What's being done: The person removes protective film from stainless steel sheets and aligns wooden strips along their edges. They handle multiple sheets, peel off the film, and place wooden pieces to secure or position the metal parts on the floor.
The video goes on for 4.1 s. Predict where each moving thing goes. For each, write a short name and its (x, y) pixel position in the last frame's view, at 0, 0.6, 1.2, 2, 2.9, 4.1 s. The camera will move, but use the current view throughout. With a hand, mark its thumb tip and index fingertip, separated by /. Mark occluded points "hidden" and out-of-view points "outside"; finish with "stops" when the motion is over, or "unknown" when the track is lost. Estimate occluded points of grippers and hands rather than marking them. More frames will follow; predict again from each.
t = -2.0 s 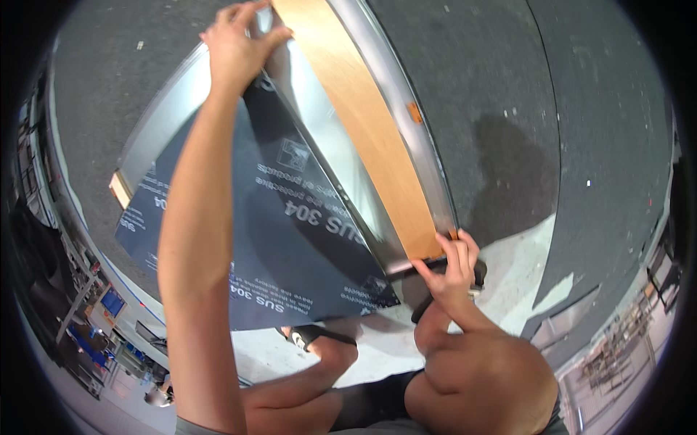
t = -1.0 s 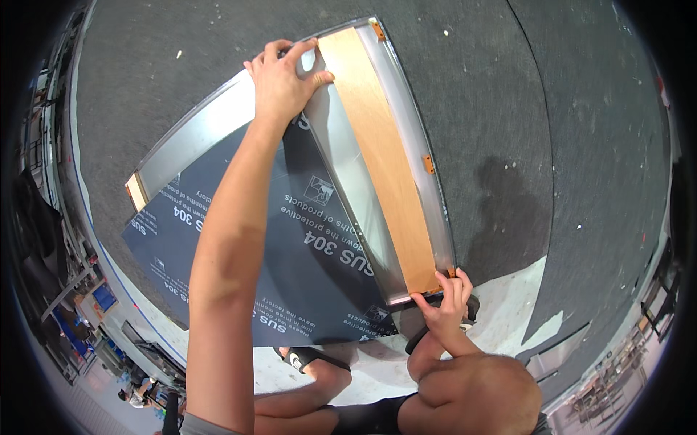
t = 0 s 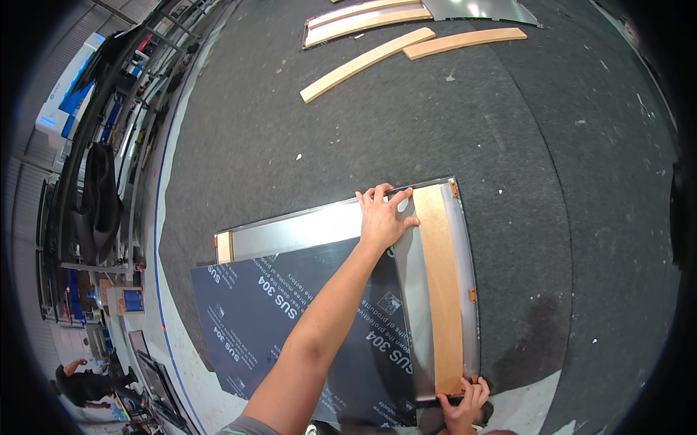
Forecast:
steel sheet with dark SUS 304 protective film: (292, 326) (292, 326) (292, 326) (292, 326) (292, 326) (319, 330)
left hand: (417, 223)/(410, 192) (409, 222)/(402, 192) (401, 212)/(397, 180) (408, 206)/(397, 178) (416, 216)/(399, 186) (296, 319)/(293, 297)
right hand: (443, 397)/(467, 382) (434, 396)/(459, 382) (431, 397)/(454, 382) (424, 398)/(455, 380) (426, 399)/(456, 384) (466, 408)/(467, 380)

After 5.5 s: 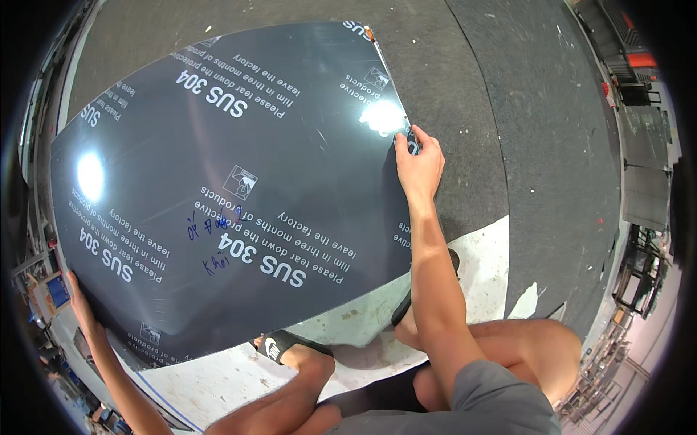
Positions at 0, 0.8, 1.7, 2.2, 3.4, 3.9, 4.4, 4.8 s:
steel sheet with dark SUS 304 protective film: (223, 174) (232, 174) (239, 173) (238, 171) (244, 167) (245, 175) (233, 153) (226, 156)
left hand: (68, 271)/(83, 271) (70, 273)/(87, 275) (106, 260)/(109, 271) (106, 259)/(112, 268) (110, 263)/(116, 272) (108, 258)/(116, 265) (81, 248)/(92, 254) (71, 250)/(83, 253)
right hand: (400, 133)/(417, 125) (390, 150)/(402, 138) (383, 157)/(412, 138) (327, 91)/(355, 54) (336, 89)/(349, 18) (329, 60)/(343, 23) (323, 222)/(363, 187) (313, 227)/(344, 195)

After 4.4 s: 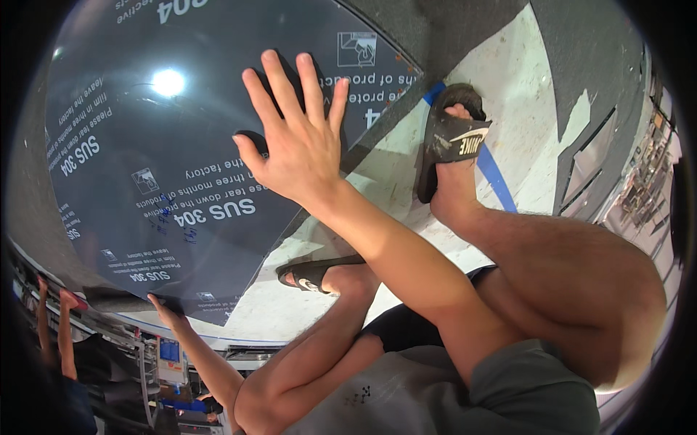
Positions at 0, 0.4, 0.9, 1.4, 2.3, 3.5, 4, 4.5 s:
steel sheet with dark SUS 304 protective film: (158, 136) (156, 144) (153, 144) (156, 148) (159, 152) (163, 166) (192, 136) (168, 160)
left hand: (146, 294)/(157, 285) (142, 304)/(151, 293) (140, 308)/(149, 295) (141, 309)/(152, 301) (138, 318)/(148, 306) (149, 321)/(164, 311) (151, 304)/(169, 296) (163, 291)/(173, 288)
right hand: (243, 139)/(248, 76) (238, 151)/(239, 100) (235, 171)/(233, 125) (235, 166)/(234, 125) (390, 92)/(399, 79) (396, 86)/(406, 69) (197, 116)/(179, 68) (123, 14)/outside

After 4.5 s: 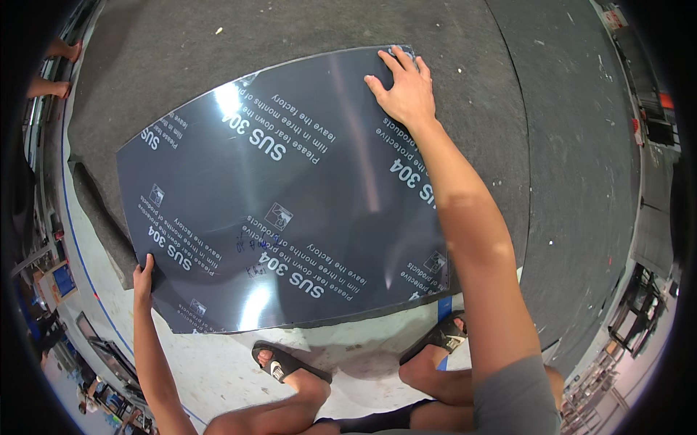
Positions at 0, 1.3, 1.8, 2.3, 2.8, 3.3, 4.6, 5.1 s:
steel sheet with dark SUS 304 protective film: (278, 196) (242, 209) (246, 213) (236, 209) (259, 203) (261, 205) (261, 211) (260, 203)
left hand: (147, 251)/(150, 255) (117, 269)/(139, 267) (117, 271)/(135, 266) (111, 280)/(127, 273) (129, 253)/(144, 260) (133, 247)/(147, 254) (119, 260)/(132, 261) (110, 259)/(124, 255)
right hand: (369, 79)/(383, 51) (423, 153)/(444, 143) (422, 132)/(432, 140) (425, 111)/(428, 124) (417, 107)/(424, 123) (408, 114)/(431, 128) (404, 123)/(419, 135) (420, 125)/(429, 139)

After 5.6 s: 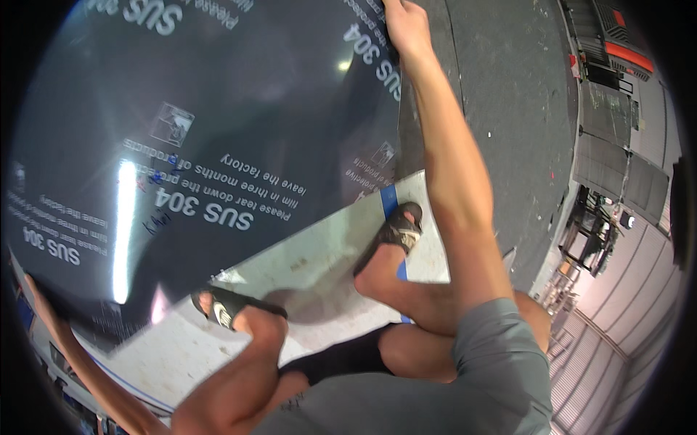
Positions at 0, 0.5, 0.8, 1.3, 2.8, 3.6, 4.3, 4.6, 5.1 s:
steel sheet with dark SUS 304 protective film: (169, 120) (177, 125) (255, 89) (229, 91) (211, 102) (204, 107) (205, 115) (204, 108) (309, 75)
right hand: outside/(364, 12) outside outside/(517, 12) outside/(514, 7) outside/(509, 1) outside outside outside/(489, 0) outside

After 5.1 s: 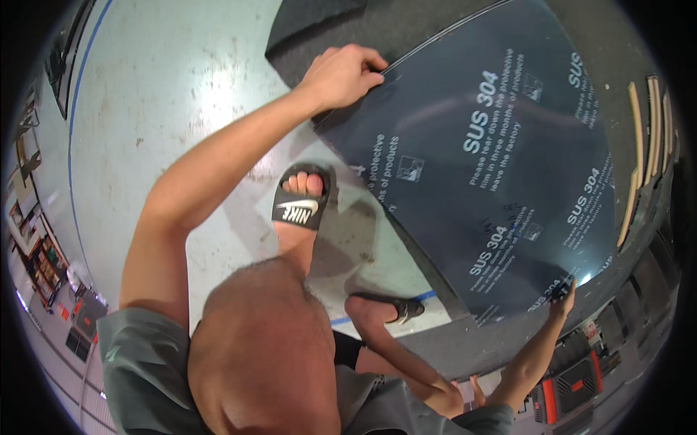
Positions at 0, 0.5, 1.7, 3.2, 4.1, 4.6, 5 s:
steel sheet with dark SUS 304 protective film: (503, 179) (499, 177) (508, 167) (512, 176) (498, 160) (507, 163) (521, 183)
left hand: (375, 78)/(379, 64) (345, 140)/(365, 87) (511, 18)/(514, 1) (487, 26)/(502, 7) (334, 172)/(325, 185) (350, 182)/(352, 186) (348, 165)/(352, 166)
right hand: (576, 277)/(565, 277) (562, 261)/(563, 264) (547, 264)/(552, 268) (550, 280)/(534, 277) (572, 277)/(553, 274) (579, 287)/(560, 282) (578, 284)/(560, 279)

